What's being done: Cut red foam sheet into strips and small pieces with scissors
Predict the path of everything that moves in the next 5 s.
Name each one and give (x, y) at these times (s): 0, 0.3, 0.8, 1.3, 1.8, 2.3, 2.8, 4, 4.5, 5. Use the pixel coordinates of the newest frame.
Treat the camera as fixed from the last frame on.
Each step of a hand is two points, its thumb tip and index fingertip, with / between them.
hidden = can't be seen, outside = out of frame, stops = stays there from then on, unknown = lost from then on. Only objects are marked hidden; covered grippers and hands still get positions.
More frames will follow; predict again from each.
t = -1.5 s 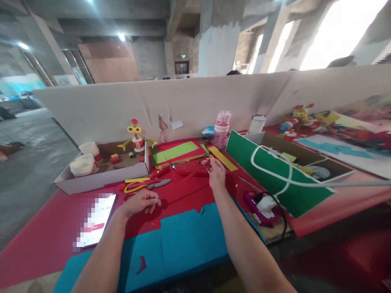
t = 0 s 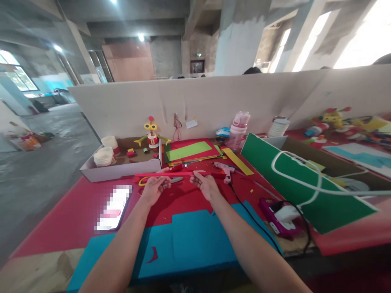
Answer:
wide red foam strip: (182, 174) (187, 176) (192, 174) (199, 172) (195, 173) (188, 185) (185, 196) (184, 192) stops
narrow red foam strip: (166, 174) (166, 178) (145, 174) (149, 177) (145, 176) stops
left hand: (167, 177)/(168, 173) (174, 178)/(179, 185) (153, 172)/(155, 175) (151, 173)/(152, 170) (169, 181)/(173, 178) (183, 191)/(186, 189) (177, 201)/(178, 203) (177, 194)/(176, 195) stops
right hand: (194, 171)/(194, 173) (190, 174)/(190, 176) (196, 170)/(195, 173) (205, 166)/(204, 169) (203, 175)/(201, 176) (196, 188)/(190, 189) (193, 200)/(190, 197) (190, 192)/(192, 192) stops

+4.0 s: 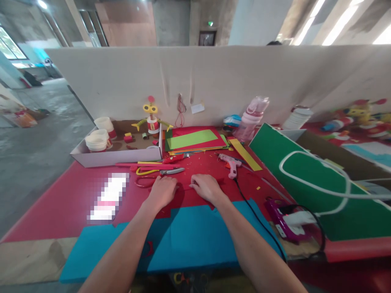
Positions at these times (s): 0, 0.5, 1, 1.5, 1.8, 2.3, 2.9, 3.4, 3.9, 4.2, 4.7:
wide red foam strip: (184, 184) (184, 184) (185, 184) (184, 184) (185, 184) (183, 188) (184, 189) (183, 188) (184, 187) (185, 186) (195, 169)
right hand: (191, 184)/(193, 185) (190, 184)/(193, 186) (190, 184)/(193, 185) (191, 184)/(194, 185) (191, 184)/(194, 185) (186, 190)/(190, 191) (187, 191)/(192, 191) (188, 188)/(192, 190) (188, 189)/(191, 187) (188, 190)/(193, 184) (219, 161)/(212, 163)

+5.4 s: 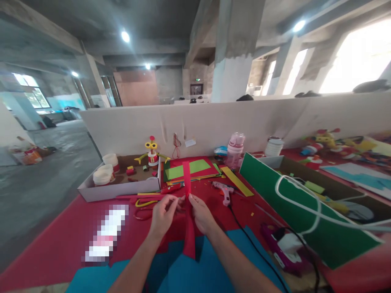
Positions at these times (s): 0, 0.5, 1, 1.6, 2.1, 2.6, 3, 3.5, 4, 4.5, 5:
wide red foam strip: (189, 210) (179, 246) (193, 244) (197, 254) (197, 255) (198, 262) (198, 263) (195, 263) stops
left hand: (178, 201)/(179, 201) (169, 200)/(169, 203) (176, 203)/(175, 209) (167, 214)/(172, 211) (171, 209)/(168, 210) (174, 209)/(170, 209) (174, 209)/(173, 204) (175, 207)/(171, 212) stops
right hand: (188, 195)/(183, 201) (174, 215)/(167, 231) (174, 211)/(173, 215) (174, 216)/(174, 226) (172, 215)/(170, 227) (170, 216)/(169, 222) (171, 212)/(169, 224) (170, 215)/(171, 221) (172, 211)/(171, 223) (172, 210)/(170, 222) (172, 210)/(170, 226)

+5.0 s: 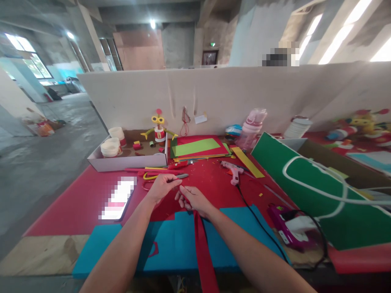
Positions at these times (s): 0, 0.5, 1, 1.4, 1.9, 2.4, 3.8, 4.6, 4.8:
wide red foam strip: (200, 233) (201, 200) (213, 177) (210, 168) (216, 177) (212, 183) (185, 165) (201, 171) (201, 175)
left hand: (182, 180)/(179, 186) (167, 168)/(165, 175) (185, 177)/(182, 179) (185, 187)/(184, 188) (190, 192)/(190, 194) (188, 193)/(188, 195) (180, 181)/(180, 183) (180, 184)/(177, 186) (177, 184)/(175, 187)
right hand: (179, 185)/(176, 199) (190, 177)/(178, 185) (190, 176)/(189, 183) (207, 166)/(204, 165) (224, 163)/(224, 167) (246, 163)/(241, 169) (191, 176)/(186, 175) (189, 178)/(190, 180) (192, 176)/(192, 177)

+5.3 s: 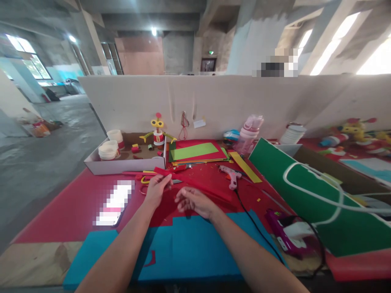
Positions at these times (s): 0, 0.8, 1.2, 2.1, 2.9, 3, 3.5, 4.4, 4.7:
wide red foam strip: (192, 184) (192, 187) (192, 187) (193, 188) (192, 191) (192, 191) (192, 191) (190, 194) (188, 192)
left hand: (172, 175)/(172, 184) (186, 187)/(184, 191) (181, 182)/(178, 188) (187, 188)/(185, 192) (187, 190)/(184, 196) (187, 190)/(183, 196) (186, 189)/(184, 196) (180, 182)/(178, 193) (183, 186)/(179, 192)
right hand: (183, 193)/(180, 198) (188, 184)/(187, 192) (190, 188)/(190, 185) (187, 188)/(191, 197) (187, 189)/(191, 198) (186, 189)/(190, 197) (185, 190)/(188, 197) (187, 188)/(189, 199) (184, 193)/(188, 199)

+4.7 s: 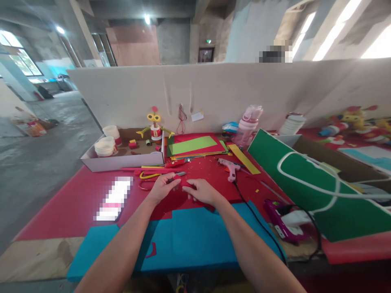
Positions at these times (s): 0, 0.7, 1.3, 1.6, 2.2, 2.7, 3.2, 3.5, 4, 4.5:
left hand: (181, 180)/(178, 186) (178, 183)/(178, 179) (180, 187)/(178, 183) (180, 189)/(180, 185) (180, 183)/(177, 184) (180, 183)/(174, 184) (180, 182)/(173, 184) (180, 182)/(174, 184) (178, 177)/(176, 184) (180, 178)/(176, 185)

